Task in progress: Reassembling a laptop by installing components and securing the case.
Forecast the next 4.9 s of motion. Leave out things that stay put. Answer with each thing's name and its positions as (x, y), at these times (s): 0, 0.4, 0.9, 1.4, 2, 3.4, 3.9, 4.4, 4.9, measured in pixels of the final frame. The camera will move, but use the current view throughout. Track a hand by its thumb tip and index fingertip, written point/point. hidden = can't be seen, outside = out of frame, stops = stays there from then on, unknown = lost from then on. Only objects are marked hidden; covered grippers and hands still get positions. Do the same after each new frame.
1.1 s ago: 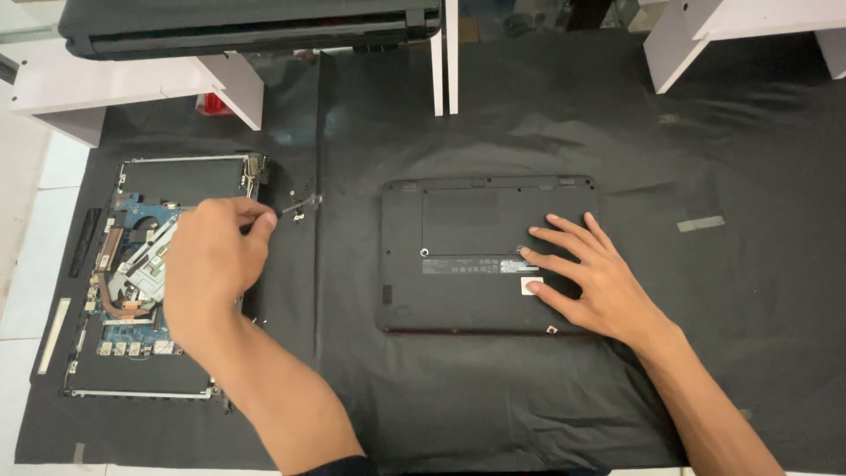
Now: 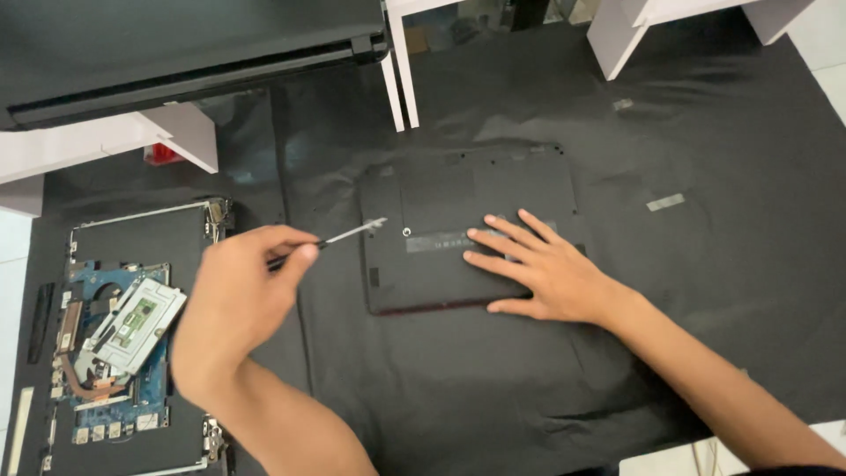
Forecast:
small black-handled screwdriver: (317, 246) (379, 257) (391, 254) (399, 246) (404, 246) (421, 272) hidden hidden hidden
cluster of tiny screws: (377, 225) (442, 258) (452, 258) (457, 254) (461, 254) (452, 272) hidden hidden hidden
left hand: (308, 251)/(308, 240) (370, 261)/(373, 248) (386, 257)/(386, 243) (391, 247)/(388, 239) (399, 250)/(391, 237) (425, 267)/(412, 267) (421, 303)/(434, 275) (423, 299)/(430, 274) (446, 282)/(432, 261)
right hand: (490, 314)/(468, 256) (473, 287)/(463, 236) (470, 269)/(467, 257) (478, 261)/(472, 249) (480, 265)/(472, 253) (476, 289)/(467, 270) stops

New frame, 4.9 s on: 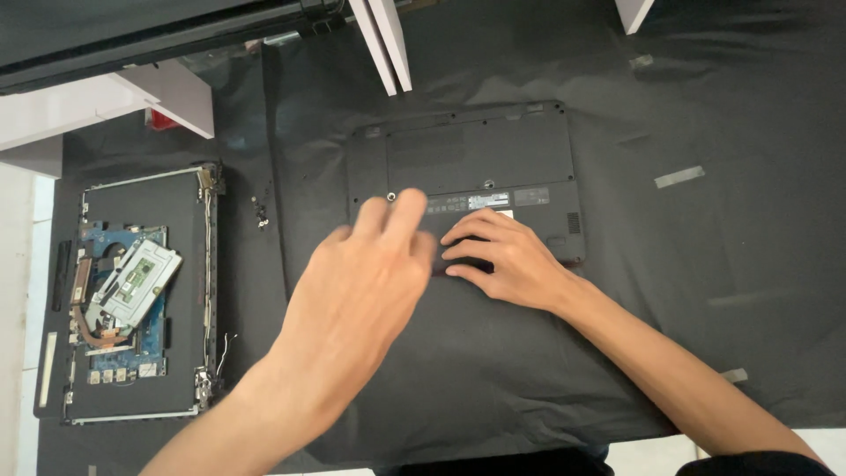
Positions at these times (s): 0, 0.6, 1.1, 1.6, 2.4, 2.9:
small black-handled screwdriver: hidden hidden (222, 191) (224, 199) (372, 223) (367, 223)
cluster of tiny screws: hidden hidden (286, 167) (280, 187) (445, 234) (443, 235)
left hand: (405, 273)/(389, 249) (396, 271)/(399, 250) (211, 191)/(196, 191) (215, 198)/(207, 197) (366, 215)/(350, 216) (361, 215)/(347, 214)
right hand: (453, 276)/(447, 259) (451, 275)/(445, 256) (448, 277)/(443, 260) (446, 274)/(441, 259) (467, 245)/(458, 228) (465, 247)/(463, 237)

